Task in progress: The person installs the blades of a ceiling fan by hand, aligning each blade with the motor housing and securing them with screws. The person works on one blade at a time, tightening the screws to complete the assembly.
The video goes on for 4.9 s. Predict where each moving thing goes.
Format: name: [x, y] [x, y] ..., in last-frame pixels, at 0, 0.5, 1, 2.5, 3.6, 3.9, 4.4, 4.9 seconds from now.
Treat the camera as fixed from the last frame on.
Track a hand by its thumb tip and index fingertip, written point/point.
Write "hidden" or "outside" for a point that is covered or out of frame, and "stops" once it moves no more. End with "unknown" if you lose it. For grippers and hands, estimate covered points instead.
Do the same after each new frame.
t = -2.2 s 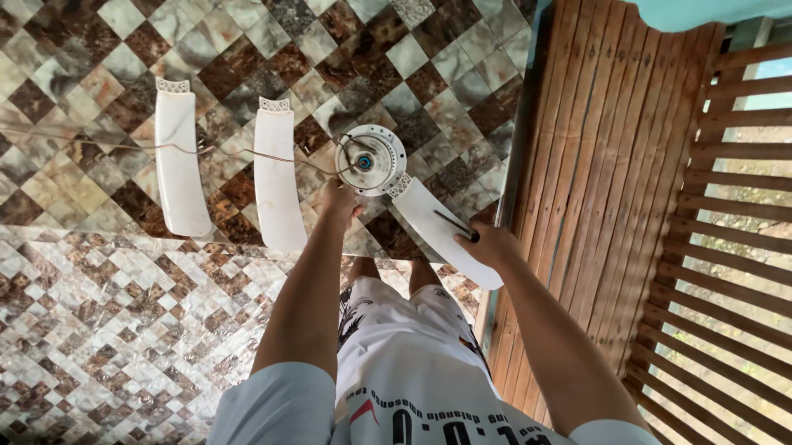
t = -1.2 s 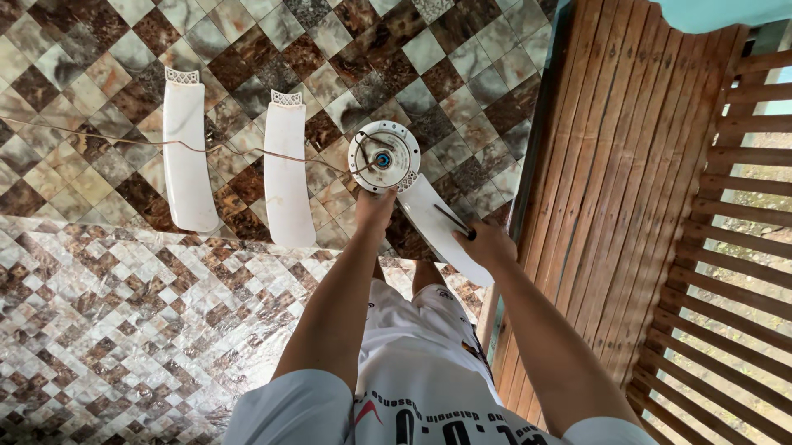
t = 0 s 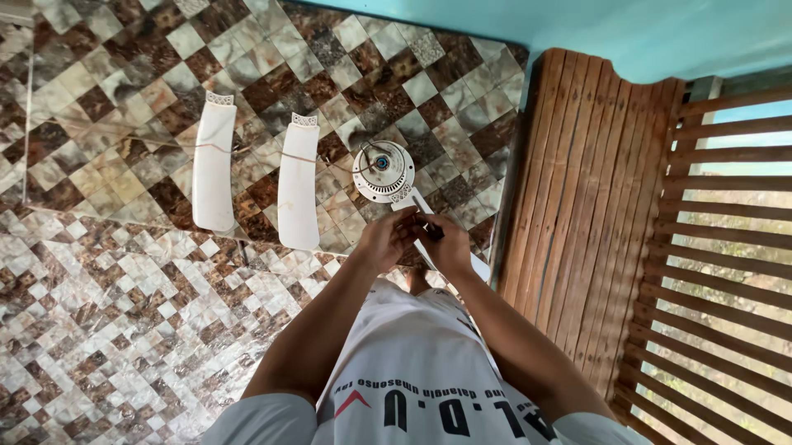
white curved fan blade: [439, 240] [439, 240] [408, 226] [425, 232] [418, 241] stops
black-handled screwdriver: [428, 224] [430, 204] [423, 189] [441, 236] [428, 217] [422, 206] [417, 200] [423, 197]
left hand: [399, 210]/[414, 209] [385, 207]/[392, 203] [392, 202]/[393, 206] [396, 205]/[397, 209] stops
right hand: [418, 228]/[423, 216] [418, 201]/[424, 204] [409, 193]/[418, 197] [436, 230]/[443, 225] [434, 233]/[444, 226] [433, 224]/[439, 200] [427, 207]/[424, 180] [424, 197]/[448, 207]

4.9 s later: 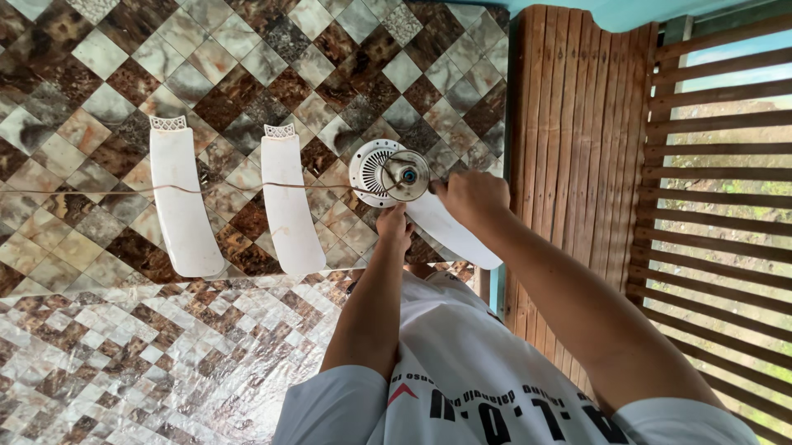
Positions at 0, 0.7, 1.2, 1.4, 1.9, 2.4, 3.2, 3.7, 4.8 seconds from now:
right hand: [436, 186]/[461, 191] [435, 198]/[453, 190] [445, 200]/[450, 166] [434, 191]/[457, 168] [438, 215]/[443, 184] [453, 203]/[451, 173] [439, 186]/[465, 195] [435, 194]/[454, 177] [437, 194]/[459, 180]

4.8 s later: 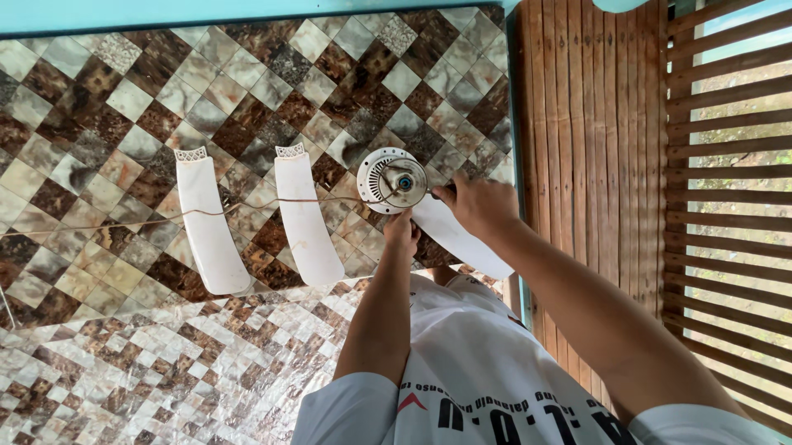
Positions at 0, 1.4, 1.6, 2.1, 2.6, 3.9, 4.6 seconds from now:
left hand: [409, 204]/[409, 208] [401, 202]/[373, 167] [421, 237]/[402, 198] [428, 171]/[409, 151] [423, 171]/[407, 152] stops
right hand: [440, 197]/[462, 180] [441, 193]/[471, 191] [434, 198]/[448, 178] [435, 199]/[451, 167] [449, 193]/[466, 192] [447, 203]/[451, 188] [448, 195]/[466, 200]

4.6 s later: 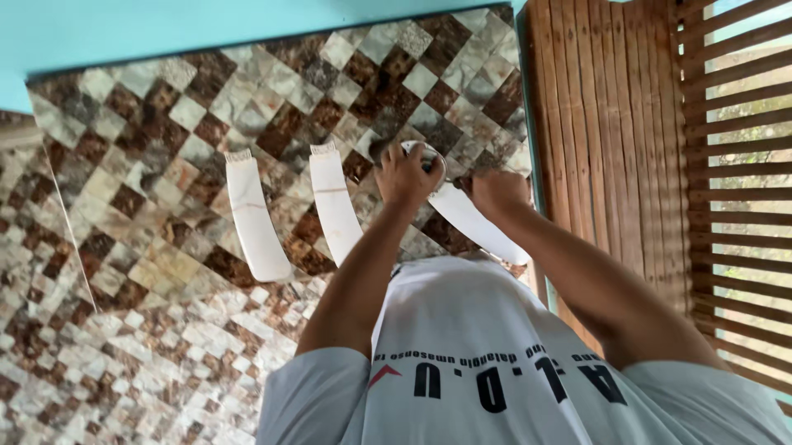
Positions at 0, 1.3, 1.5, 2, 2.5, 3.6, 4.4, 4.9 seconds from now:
round white fan motor housing: [417, 169] [402, 157] [398, 155] [403, 157] [403, 157] [405, 162] [406, 174] [408, 186]
black-handled screwdriver: [464, 183] [442, 172] [446, 167] [467, 183] [454, 198] [439, 188] [462, 185] [456, 212]
left hand: [437, 162]/[423, 147] [391, 183]/[394, 136] [389, 177]/[387, 141] [341, 164]/[345, 159] [418, 199]/[419, 204] [410, 185]/[401, 183] [413, 208]/[401, 203] [413, 182]/[393, 146]
right hand: [468, 185]/[486, 190] [436, 168]/[453, 180] [441, 174]/[459, 169] [494, 161]/[495, 160] [445, 205]/[446, 196] [430, 195]/[430, 183] [456, 190]/[464, 174] [457, 214]/[465, 196]

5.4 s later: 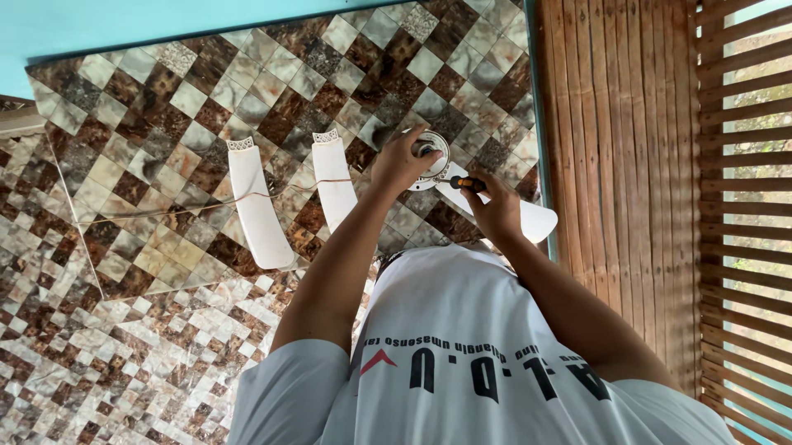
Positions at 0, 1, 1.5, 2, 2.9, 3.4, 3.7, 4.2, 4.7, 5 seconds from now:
round white fan motor housing: [421, 159] [422, 157] [421, 156] [424, 153] [404, 159] stops
black-handled screwdriver: [460, 183] [451, 179] [451, 180] [450, 178] [440, 182] stops
left hand: [441, 156]/[425, 123] [442, 156]/[421, 124] [445, 156]/[423, 126] [434, 162]/[421, 129] [441, 192]/[439, 174] stops
right hand: [464, 191]/[473, 172] [459, 183]/[459, 158] [447, 181]/[474, 186] [447, 185]/[463, 164] [443, 196]/[450, 168] [449, 187]/[445, 170] [440, 193]/[454, 167] [448, 185]/[444, 174] [441, 191]/[460, 178] [443, 187]/[452, 176]

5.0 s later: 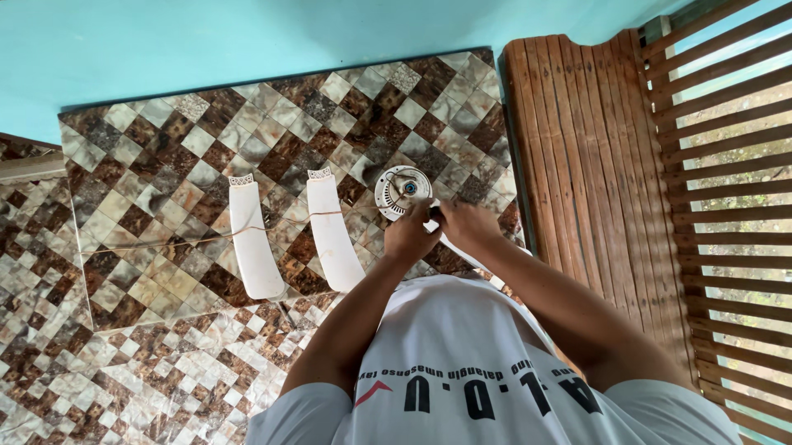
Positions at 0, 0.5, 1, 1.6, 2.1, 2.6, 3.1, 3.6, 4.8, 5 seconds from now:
round white fan motor housing: [403, 193] [406, 193] [406, 193] [405, 193] [404, 191] [403, 191] [417, 187] [423, 185] stops
black-handled screwdriver: [436, 214] [438, 216] [434, 214] [436, 215] [436, 211] [436, 212] [443, 209] [452, 211] [450, 215] [448, 220]
left hand: [438, 226]/[432, 204] [438, 226]/[430, 209] [439, 227]/[430, 204] [438, 225]/[429, 205] [437, 223]/[431, 203] [425, 218]/[425, 196] [436, 195]/[415, 165] [443, 197]/[420, 171] [443, 182]/[434, 178] [445, 186]/[434, 180]
right hand: [437, 220]/[445, 210] [437, 220]/[451, 204] [441, 223]/[439, 209] [435, 222]/[450, 214] [441, 226]/[446, 197] [447, 214]/[453, 208] [461, 216]/[461, 208] [458, 227]/[469, 203] [460, 223]/[461, 214] [448, 228]/[465, 228]

